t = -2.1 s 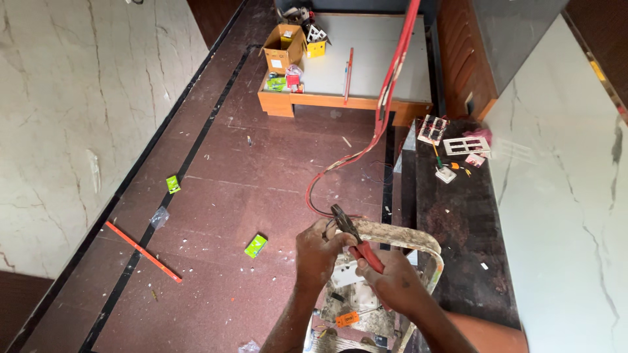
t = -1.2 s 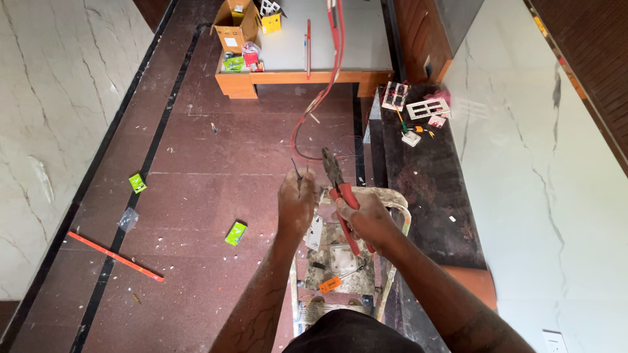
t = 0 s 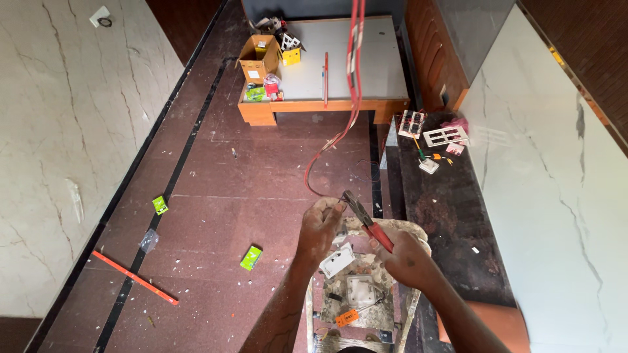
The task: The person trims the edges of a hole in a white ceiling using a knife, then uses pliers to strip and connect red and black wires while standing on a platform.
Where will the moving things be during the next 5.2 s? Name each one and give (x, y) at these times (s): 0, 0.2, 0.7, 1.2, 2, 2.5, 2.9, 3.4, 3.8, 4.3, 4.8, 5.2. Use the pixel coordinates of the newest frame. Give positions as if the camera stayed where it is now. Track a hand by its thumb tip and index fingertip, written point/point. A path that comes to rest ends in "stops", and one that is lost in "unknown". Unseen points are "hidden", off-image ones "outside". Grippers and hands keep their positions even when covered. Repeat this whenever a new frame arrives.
red-handled pliers: (371, 225) (375, 221) (368, 225) (371, 229) (404, 227) (394, 225) (390, 226) (385, 219) (381, 212) stops
long red and black wire bundle: (345, 132) (345, 132) (345, 132) (345, 132) (345, 132) (345, 132) (345, 132) (345, 132) (345, 152) (328, 154) (333, 157) (340, 157)
short black wire piece: (329, 209) (333, 210) (331, 216) (339, 226) (323, 222) (331, 228) (332, 226) (331, 228) (334, 231) (335, 229) (336, 239) (341, 239)
left hand: (346, 197)/(350, 201) (346, 201)/(349, 206) (347, 205)/(348, 214) (369, 231)/(347, 230) (334, 224)/(335, 230) (343, 229)/(341, 237) (343, 228)/(344, 232) (343, 230)/(342, 237) (345, 229)/(344, 223) (344, 232)/(345, 235) (347, 238)/(348, 235) (351, 239)/(352, 238)
right hand: (373, 243)/(373, 239) (376, 243)/(376, 237) (375, 243)/(373, 223) (372, 244)/(383, 247) (399, 220)/(403, 213) (378, 218)/(389, 208) (377, 243)/(389, 218) (362, 229)/(367, 214) (354, 240)/(354, 231) (357, 241)/(356, 231) (358, 245)/(359, 240) (363, 240)/(363, 242)

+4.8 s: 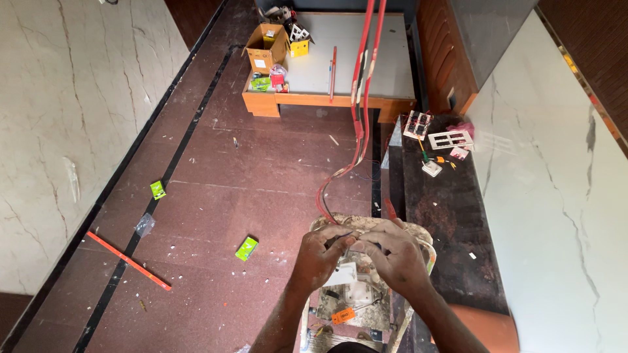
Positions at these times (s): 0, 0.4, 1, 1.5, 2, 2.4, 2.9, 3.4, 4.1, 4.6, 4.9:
long red and black wire bundle: (358, 157) (364, 158) (373, 166) (356, 153) (368, 151) (397, 156) (362, 154) (380, 153) (393, 151) (395, 165) (368, 154)
right hand: (362, 245)/(363, 240) (367, 240)/(366, 242) (365, 245)/(370, 256) (373, 252)/(372, 243) (365, 244)/(370, 237) (371, 234)/(368, 243) (370, 244)/(368, 233) (376, 250)/(372, 244) (371, 252)/(377, 247) (374, 248)/(372, 256) (368, 253)/(368, 243)

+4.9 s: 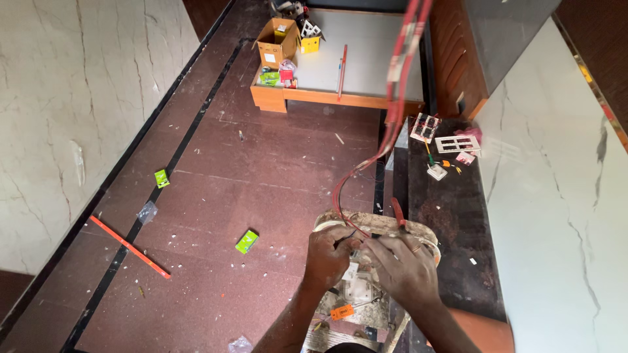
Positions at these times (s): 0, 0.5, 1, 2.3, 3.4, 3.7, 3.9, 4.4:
long red and black wire bundle: (386, 149) (395, 150) (392, 157) (405, 166) (378, 163) (398, 162) (388, 158) (404, 163)
short black wire piece: (346, 237) (344, 237) (346, 238) (356, 236) stops
left hand: (360, 240)/(360, 237) (356, 240)/(355, 240) (360, 241)/(362, 240) (367, 238)/(367, 237) (372, 241)/(372, 245) stops
right hand: (372, 251)/(373, 241) (369, 255)/(377, 240) (380, 255)/(377, 242) (378, 249)/(376, 265) (385, 249)/(389, 243) (387, 247)/(377, 258) (388, 253)/(378, 252) (382, 255)/(389, 243)

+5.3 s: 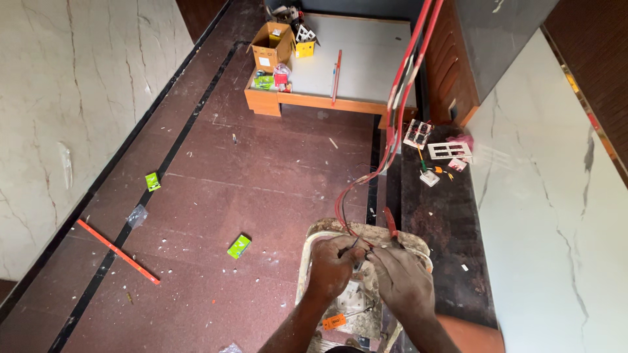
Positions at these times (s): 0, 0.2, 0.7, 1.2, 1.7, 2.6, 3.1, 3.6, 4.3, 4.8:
long red and black wire bundle: (386, 166) (400, 171) (370, 161) (377, 156) (393, 154) (385, 190) (411, 201) (297, 134) (365, 145) (402, 147)
short black wire piece: (350, 246) (349, 242) (342, 241) (341, 240) (345, 239) (336, 253) (311, 245) (284, 228) (285, 229) (309, 212)
black electrical tape roll: hidden hidden hidden hidden hidden hidden (325, 296) (325, 296) (328, 270) (331, 248)
left hand: (364, 249)/(365, 250) (361, 246)/(362, 245) (357, 245)/(358, 249) (356, 242)/(359, 246) (354, 242)/(349, 234) (348, 252)/(348, 237) (323, 239)/(325, 249) (296, 231)/(297, 236) (301, 232)/(305, 234) (323, 212)/(330, 221)
right hand: (372, 260)/(377, 253) (374, 251)/(375, 262) (369, 258)/(372, 251) (364, 257)/(373, 243) (367, 253)/(366, 255) (353, 248)/(348, 255) (333, 238)/(329, 238) (323, 337)/(321, 316) (307, 323)/(314, 306) (333, 271)/(339, 240)

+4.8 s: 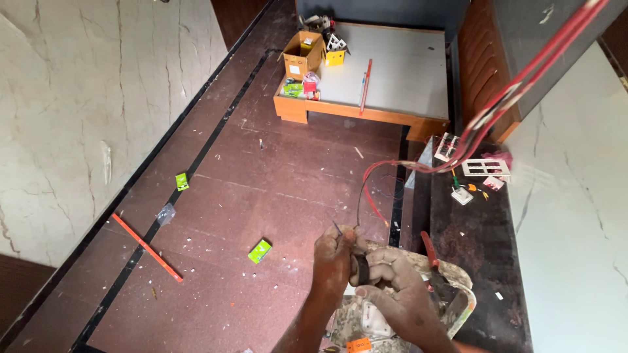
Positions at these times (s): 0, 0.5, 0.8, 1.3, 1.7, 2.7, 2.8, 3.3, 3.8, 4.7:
long red and black wire bundle: (442, 167) (434, 152) (446, 162) (445, 159) (438, 153) (420, 161) (396, 153) (425, 164) (413, 145) (429, 180)
short black wire piece: (338, 228) (352, 224) (355, 227) (359, 228) (348, 225) (325, 246) (321, 250) (313, 252) (326, 246) (320, 252)
black electrical tape roll: (360, 269) (367, 269) (371, 272) (372, 279) (367, 271) (368, 258) (354, 252) (339, 248) (341, 235) (341, 236)
left hand: (353, 230)/(359, 240) (367, 228)/(370, 237) (371, 231)/(374, 239) (375, 233)/(378, 241) (364, 227)/(368, 234) (343, 246)/(345, 256) (339, 250)/(340, 257) (330, 250)/(330, 253) (345, 247)/(345, 252) (338, 243)/(339, 257)
right hand: (362, 295)/(368, 261) (368, 289)/(375, 262) (367, 295)/(381, 282) (383, 280)/(383, 274) (374, 297)/(380, 291) (365, 273)/(377, 280) (356, 265)/(357, 264) (351, 256)/(341, 241) (346, 248)/(342, 232) (352, 252)/(356, 231)

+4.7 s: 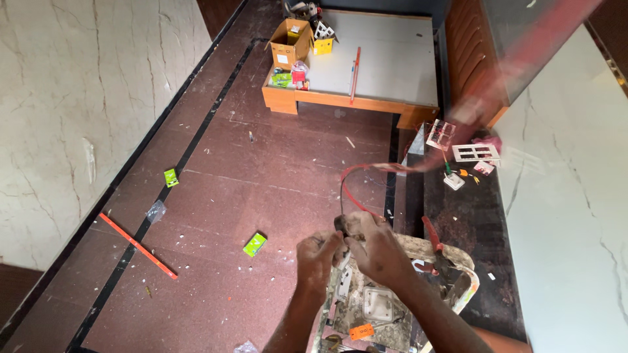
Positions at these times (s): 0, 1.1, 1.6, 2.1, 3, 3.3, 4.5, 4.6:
long red and black wire bundle: (427, 165) (441, 165) (408, 151) (451, 180) (431, 158) (410, 159) (406, 181) (418, 192)
black electrical tape roll: (341, 225) (343, 224) (355, 238) (344, 231) (348, 227) (345, 228) (353, 237) (353, 237)
right hand: (352, 240)/(355, 219) (354, 243)/(354, 240) (351, 247)/(353, 247) (357, 236)/(357, 240) (366, 230)/(367, 232) (361, 251)/(374, 212) (368, 248)/(366, 244) (368, 252)/(372, 255)

